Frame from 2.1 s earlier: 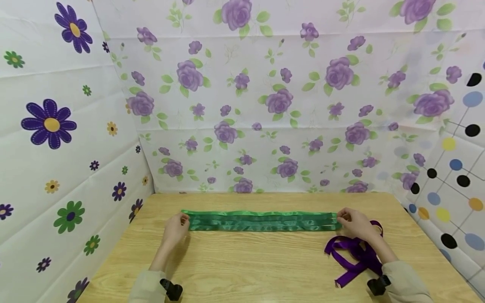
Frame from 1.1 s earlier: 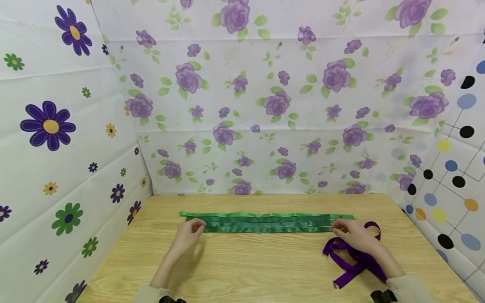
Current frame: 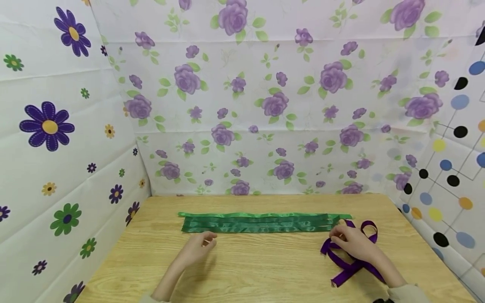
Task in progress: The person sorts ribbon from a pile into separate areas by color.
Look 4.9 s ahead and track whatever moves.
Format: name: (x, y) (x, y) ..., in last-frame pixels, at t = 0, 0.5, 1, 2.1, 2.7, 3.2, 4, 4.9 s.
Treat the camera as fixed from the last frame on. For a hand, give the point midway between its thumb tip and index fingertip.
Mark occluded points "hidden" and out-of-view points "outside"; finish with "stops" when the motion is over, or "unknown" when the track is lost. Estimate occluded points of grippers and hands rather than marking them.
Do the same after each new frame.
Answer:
short purple satin ribbon: (331, 243) (331, 243) (340, 240) (350, 252) (317, 253) (302, 228) (262, 236) (264, 248)
left hand: (216, 236) (226, 243) (238, 250) (272, 235) (278, 234) (246, 231) (204, 234) (196, 245)
right hand: (324, 235) (334, 237) (338, 239) (316, 224) (290, 233) (301, 221) (314, 226) (322, 243)

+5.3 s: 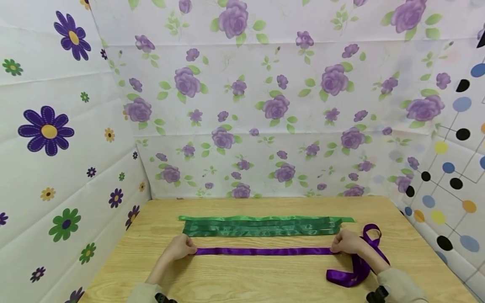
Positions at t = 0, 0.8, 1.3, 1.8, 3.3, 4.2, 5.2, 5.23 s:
short purple satin ribbon: (355, 277) (355, 277) (355, 277) (355, 277) (344, 279) (307, 262) (274, 254) (273, 254)
left hand: (194, 248) (195, 248) (195, 247) (199, 242) (249, 257) (286, 252) (223, 254) (221, 255)
right hand: (327, 248) (330, 245) (330, 243) (333, 241) (335, 273) (299, 256) (323, 252) (323, 252)

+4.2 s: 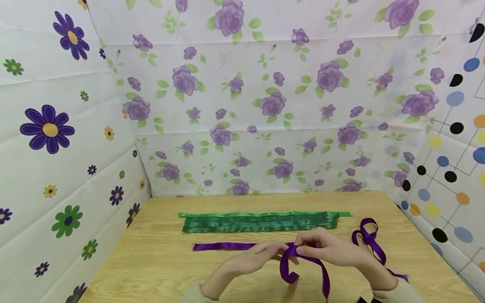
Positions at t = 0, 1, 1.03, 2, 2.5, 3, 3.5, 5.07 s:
short purple satin ribbon: (303, 253) (273, 247) (272, 248) (264, 251) (264, 252) (274, 247) stops
left hand: (283, 245) (222, 249) (220, 250) (201, 250) (196, 248) (202, 238) (214, 235) (238, 253)
right hand: (295, 249) (320, 245) (320, 246) (322, 249) (326, 248) (326, 238) (333, 232) (366, 246)

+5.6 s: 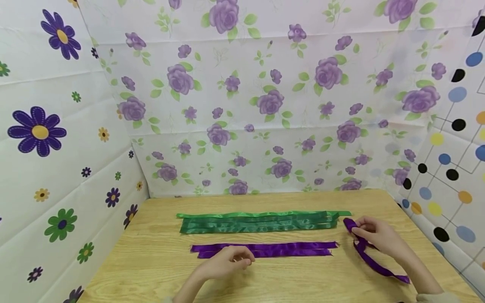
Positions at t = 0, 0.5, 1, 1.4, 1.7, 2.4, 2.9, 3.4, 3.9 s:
long purple satin ribbon: (360, 243) (346, 255) (307, 250) (291, 242) (285, 245) (273, 252) (269, 258) (269, 257) (267, 263)
left hand: (250, 258) (273, 241) (285, 246) (250, 247) (234, 248) (187, 254) (177, 264) (171, 264) (166, 266)
right hand: (346, 227) (322, 236) (298, 244) (308, 238) (318, 242) (341, 248) (354, 249) unknown

